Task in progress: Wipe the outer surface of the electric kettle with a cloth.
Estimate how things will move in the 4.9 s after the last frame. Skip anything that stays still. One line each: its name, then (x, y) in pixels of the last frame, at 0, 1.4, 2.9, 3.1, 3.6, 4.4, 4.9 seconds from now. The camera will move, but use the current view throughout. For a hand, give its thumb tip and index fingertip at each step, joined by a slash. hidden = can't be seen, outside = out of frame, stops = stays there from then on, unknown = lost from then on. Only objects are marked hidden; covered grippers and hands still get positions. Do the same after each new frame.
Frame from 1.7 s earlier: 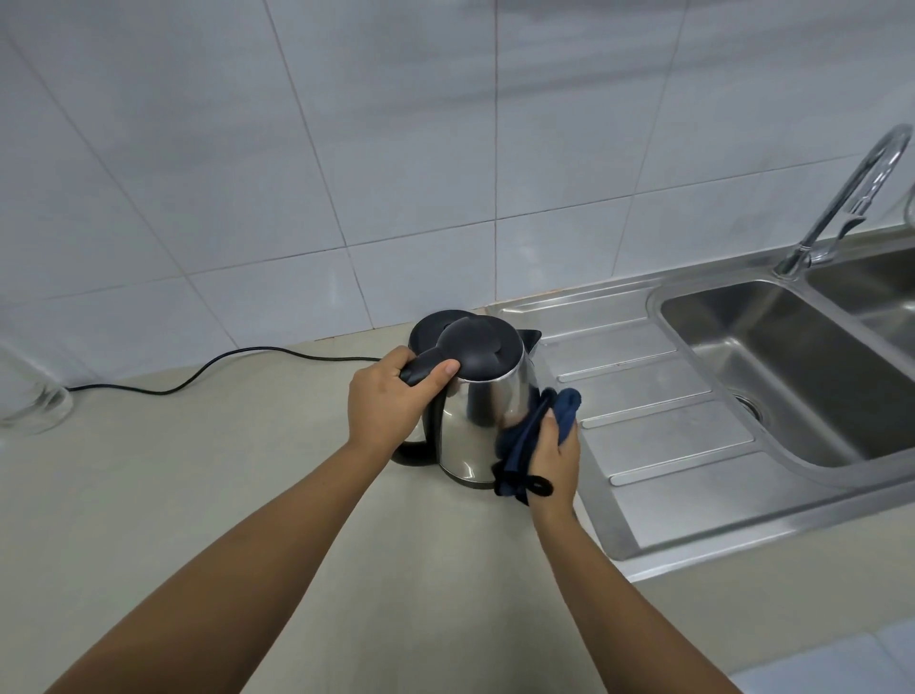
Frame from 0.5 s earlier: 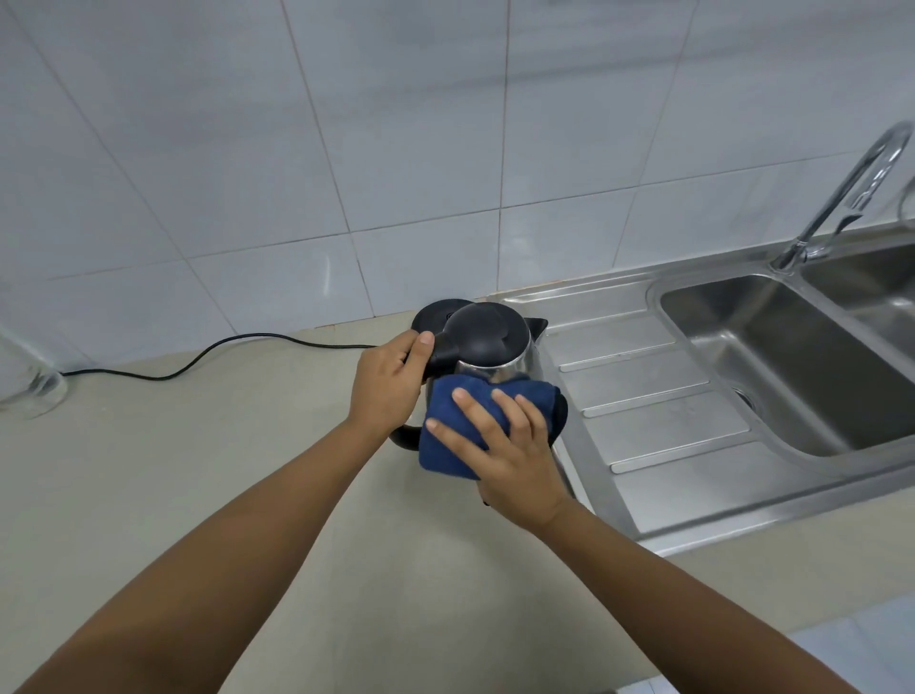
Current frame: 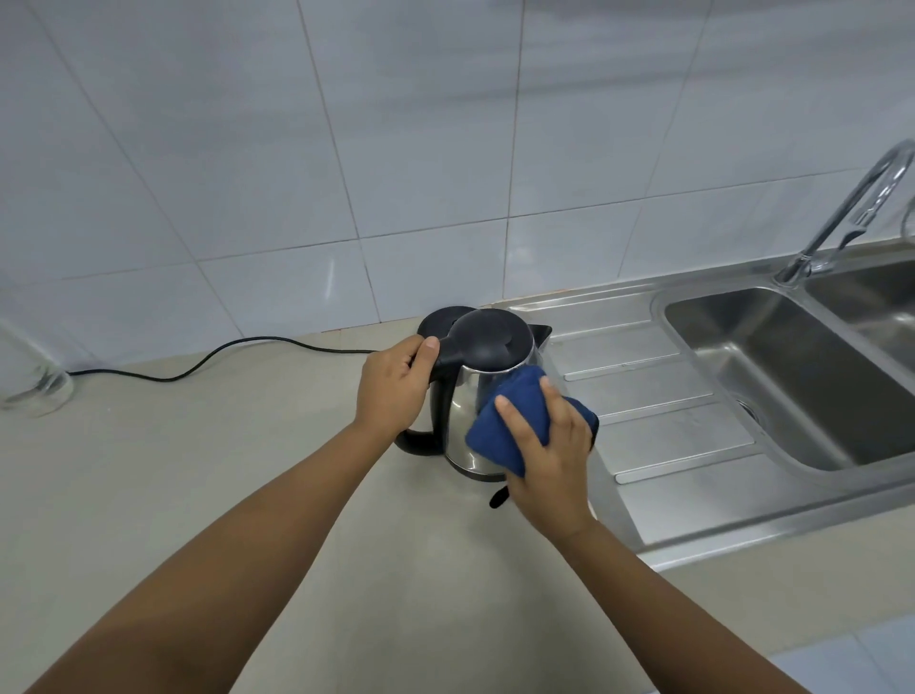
blue cloth: (523, 418) (556, 426) (483, 470) (471, 432) (511, 483) (560, 414) (561, 408)
left hand: (427, 337)/(423, 372) (432, 333)/(420, 367) (430, 325)/(429, 360) (430, 325)/(423, 363) (429, 325)/(420, 363) (428, 332)/(425, 346) (423, 327)/(430, 340)
right hand: (506, 445)/(505, 394) (549, 430)/(572, 384) (501, 498)/(462, 472) (484, 445)/(456, 421) (547, 520)/(495, 482) (551, 394)/(564, 370) (561, 379)/(553, 365)

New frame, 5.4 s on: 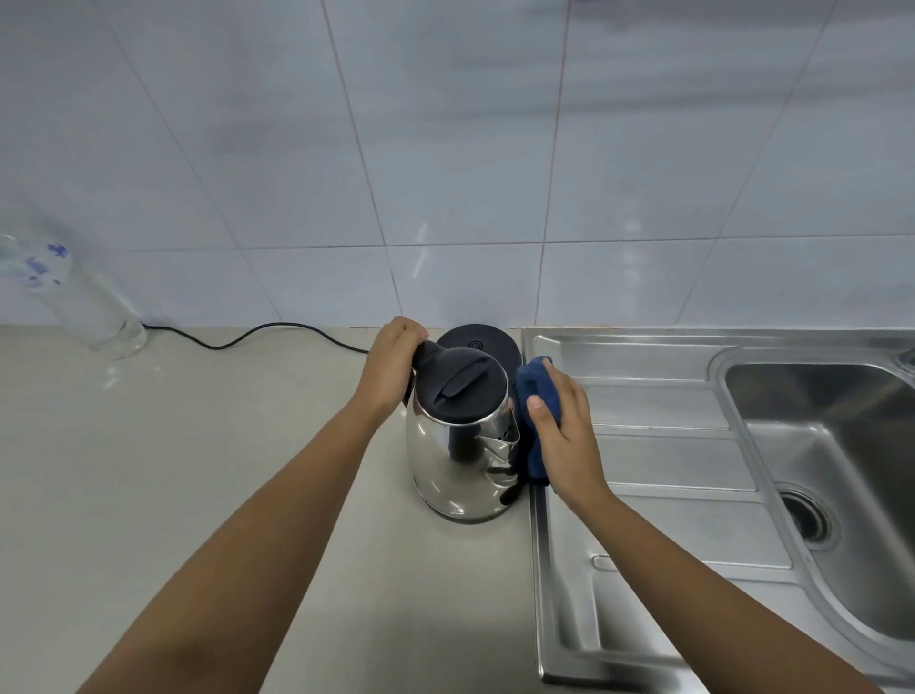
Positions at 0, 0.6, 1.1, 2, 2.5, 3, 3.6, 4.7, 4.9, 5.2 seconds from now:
stainless steel electric kettle: (462, 429) (454, 422) (444, 422) (438, 427) (435, 427) (435, 426) (437, 428) (427, 443) (424, 450) (421, 447)
blue cloth: (535, 412) (522, 429) (486, 373) (507, 435) (496, 441) (492, 460) (503, 486) (557, 485) (557, 507) (562, 521)
left hand: (423, 338)/(427, 350) (419, 355)/(424, 315) (416, 350)/(417, 322) (396, 357)/(425, 345) (396, 356)/(424, 350) (396, 354)/(425, 352) (396, 354)/(423, 350) (395, 362)/(420, 361) (390, 372)/(410, 365) (398, 364)/(423, 335)
right hand: (534, 396)/(544, 357) (519, 415)/(532, 373) (478, 351)/(480, 316) (499, 402)/(496, 385) (477, 467)/(483, 417) (488, 490)/(434, 484) (492, 510)/(511, 446) (531, 508)/(554, 457) (524, 526)/(545, 474) (492, 527)/(541, 486)

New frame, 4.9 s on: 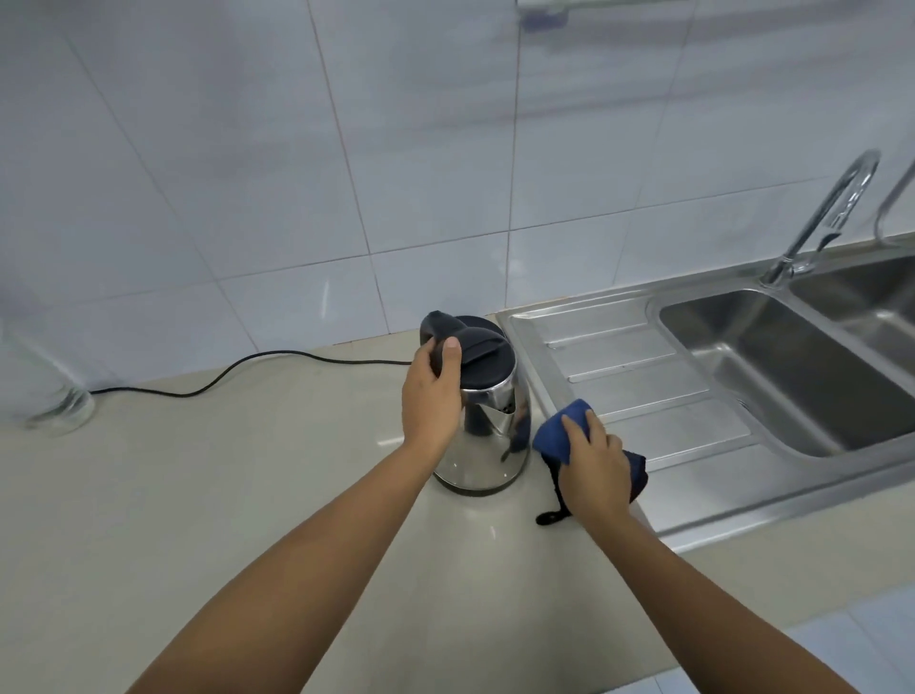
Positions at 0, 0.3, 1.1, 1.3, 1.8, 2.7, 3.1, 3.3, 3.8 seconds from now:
stainless steel electric kettle: (480, 408) (475, 408) (460, 422) (455, 420) (468, 406) (462, 288) (463, 290) (468, 293) (468, 300)
blue cloth: (576, 445) (584, 455) (584, 463) stops
left hand: (451, 338)/(449, 339) (454, 332)/(455, 310) (442, 362)/(403, 353) (426, 364)/(401, 353) (410, 343)/(397, 360) (415, 231)/(400, 256) (419, 242)/(405, 266) (426, 245)/(411, 269) (417, 292)/(397, 295)
right hand: (567, 457)/(570, 411) (541, 468)/(569, 423) (485, 445)/(511, 399) (473, 430)/(492, 394) (487, 409)/(505, 384) (485, 269)/(482, 286) (487, 271)/(481, 271) (493, 277)/(488, 270) (517, 312)/(507, 302)

